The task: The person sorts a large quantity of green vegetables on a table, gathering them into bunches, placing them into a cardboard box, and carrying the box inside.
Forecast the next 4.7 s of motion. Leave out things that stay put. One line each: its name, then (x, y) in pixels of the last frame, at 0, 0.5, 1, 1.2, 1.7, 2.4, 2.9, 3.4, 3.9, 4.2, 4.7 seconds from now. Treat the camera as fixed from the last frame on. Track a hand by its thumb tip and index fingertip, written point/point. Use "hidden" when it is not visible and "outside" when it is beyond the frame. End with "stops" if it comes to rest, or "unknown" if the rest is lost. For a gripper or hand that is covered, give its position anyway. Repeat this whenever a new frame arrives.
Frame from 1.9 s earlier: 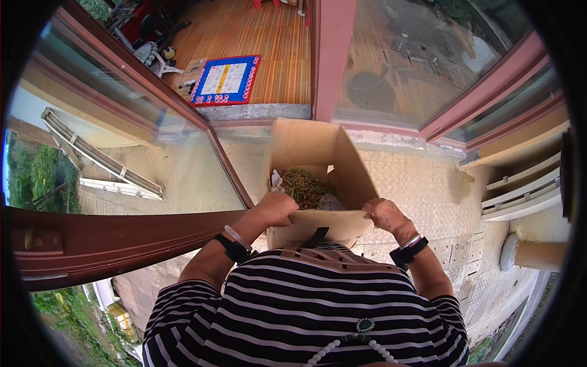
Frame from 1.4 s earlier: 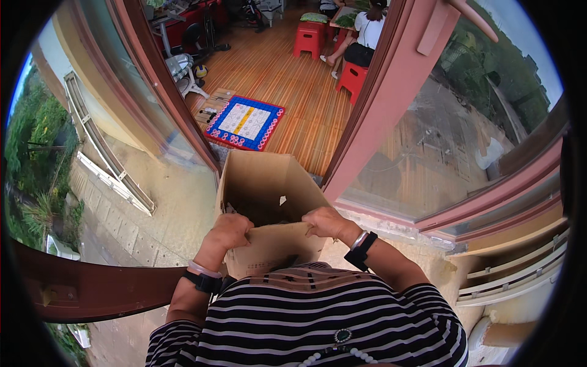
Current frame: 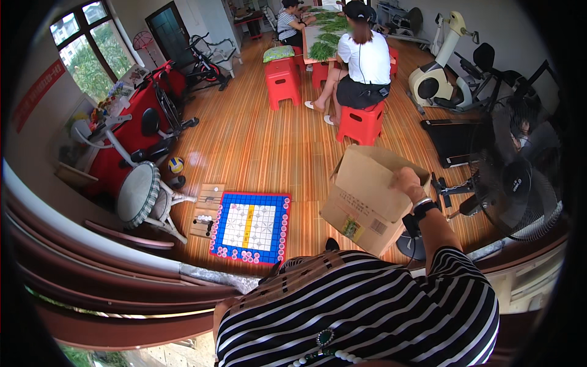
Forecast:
open brown cardboard box: (371, 197) (389, 162) (407, 113) (414, 96) (428, 64) (415, 33) (409, 29) (409, 25) (415, 39) (419, 46) (415, 50)
left hand: (253, 301)/(249, 298) (285, 186)/(283, 185) (326, 131)/(325, 131) (350, 109)/(348, 109) (393, 78)/(393, 80) (400, 53)/(398, 53) (396, 41)/(395, 41) (384, 32)/(383, 32) stops
right hand: (392, 186)/(395, 177) (403, 173)/(404, 168) (423, 133)/(424, 129) (431, 118)/(432, 114) (441, 72)/(440, 70) (427, 33)/(425, 31) (417, 27)/(415, 25) (418, 21)/(417, 20) (425, 40)/(426, 39) (425, 53)/(425, 53) (409, 55)/(410, 56)

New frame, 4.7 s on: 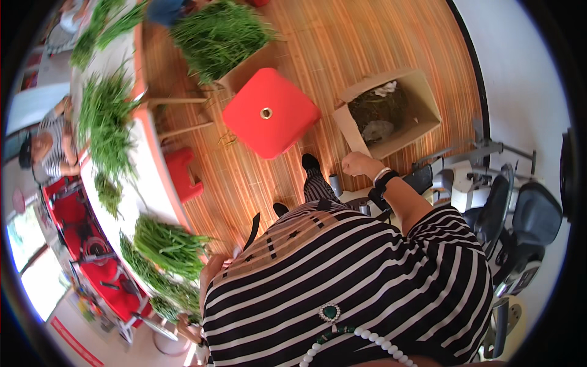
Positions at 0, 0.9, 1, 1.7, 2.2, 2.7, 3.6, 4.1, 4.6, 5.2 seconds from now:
small bunch of yellowish chive scraps: (108, 193) (108, 193) (108, 193) (108, 193) (118, 187) (111, 198) (73, 218) (72, 234) (73, 209) (45, 168)
left hand: (231, 264)/(230, 257) (214, 280)/(214, 278) (210, 280)/(210, 279) (110, 231)/(120, 226) (110, 203)/(123, 207) (109, 220)/(108, 199) (132, 262)/(132, 252) (105, 237)/(108, 215) (123, 220)/(124, 219) (124, 231)/(126, 231)
right hand: (348, 172)/(352, 173) (161, 208)/(158, 203) (144, 207)/(141, 203) (97, 173)/(97, 163) (109, 187)/(106, 175) (113, 206)/(110, 196) (69, 224)/(70, 220) (61, 236)/(62, 232) (57, 208)/(59, 204) (45, 167)/(49, 161)

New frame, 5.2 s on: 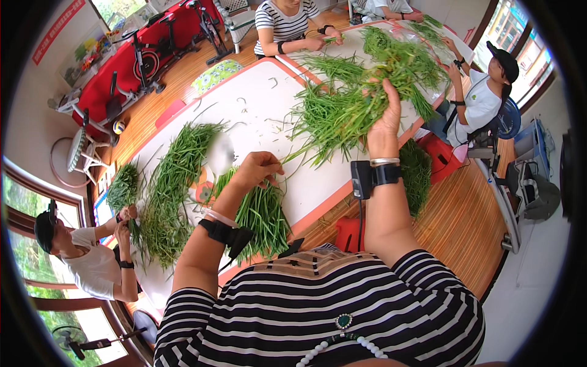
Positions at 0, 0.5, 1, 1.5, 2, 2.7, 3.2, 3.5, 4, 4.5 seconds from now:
small bunch of yellowish chive scraps: (385, 78) (470, 207) (453, 329) (405, 306) hidden hidden hidden hidden hidden hidden
thin loose chive strands: (293, 154) (285, 148) (287, 162) (291, 162) (308, 220) (291, 173) (305, 175) (310, 192) (300, 195) (294, 186)
left hand: (279, 165)/(279, 167) (256, 157)/(256, 159) (269, 164)/(269, 166) (264, 170)/(262, 170) (291, 218)/(293, 216) (192, 262)/(179, 260) (175, 238)/(155, 241) (174, 225)/(151, 222) (187, 245)/(171, 234) (184, 253)/(175, 237)
right hand: (389, 80)/(381, 77) (481, 198)/(478, 192) (458, 326)/(464, 330) (444, 295)/(442, 294) (315, 219)/(308, 203) (279, 145)/(277, 149) (294, 156)/(294, 161) (300, 172)/(300, 177) (290, 175)/(291, 178) (289, 170)/(290, 173)

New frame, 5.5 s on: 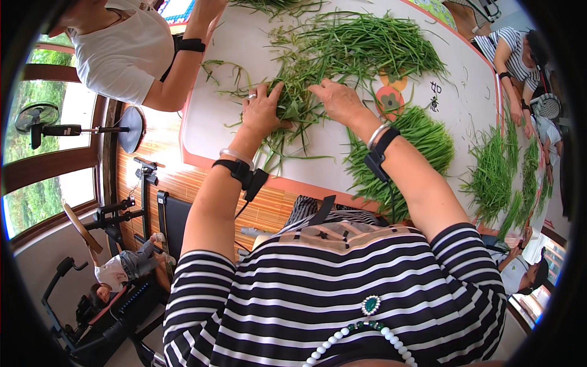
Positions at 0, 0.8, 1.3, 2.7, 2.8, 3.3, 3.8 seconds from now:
large bunch of wilted chive scraps: (295, 96) (283, 91) (262, 102) (303, 61) (314, 58) (442, 98) (463, 310)
left hand: (287, 126)/(281, 82) (281, 120)/(256, 80) (264, 109)/(246, 95) (276, 123)/(261, 101) (297, 151)/(274, 120) (295, 141)/(286, 138) (276, 121)/(269, 118)
right hand: (329, 97)/(318, 91) (336, 71)/(321, 58) (279, 83)/(271, 75) (297, 41)/(297, 34) (313, 30)/(310, 26) (464, 71)/(449, 58) (469, 317)/(474, 302)

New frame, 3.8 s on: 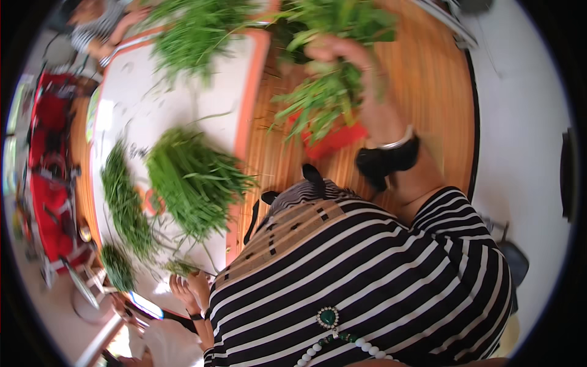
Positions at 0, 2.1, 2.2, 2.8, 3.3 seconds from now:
left hand: (200, 270)/(200, 272) (209, 267)/(201, 274) (207, 269)/(198, 274) (202, 261)/(176, 257) (195, 263)/(181, 267)
right hand: (343, 49)/(315, 43) (217, 68)/(221, 71) (211, 76)/(215, 77) (193, 235)/(192, 233) (189, 233)/(184, 233)

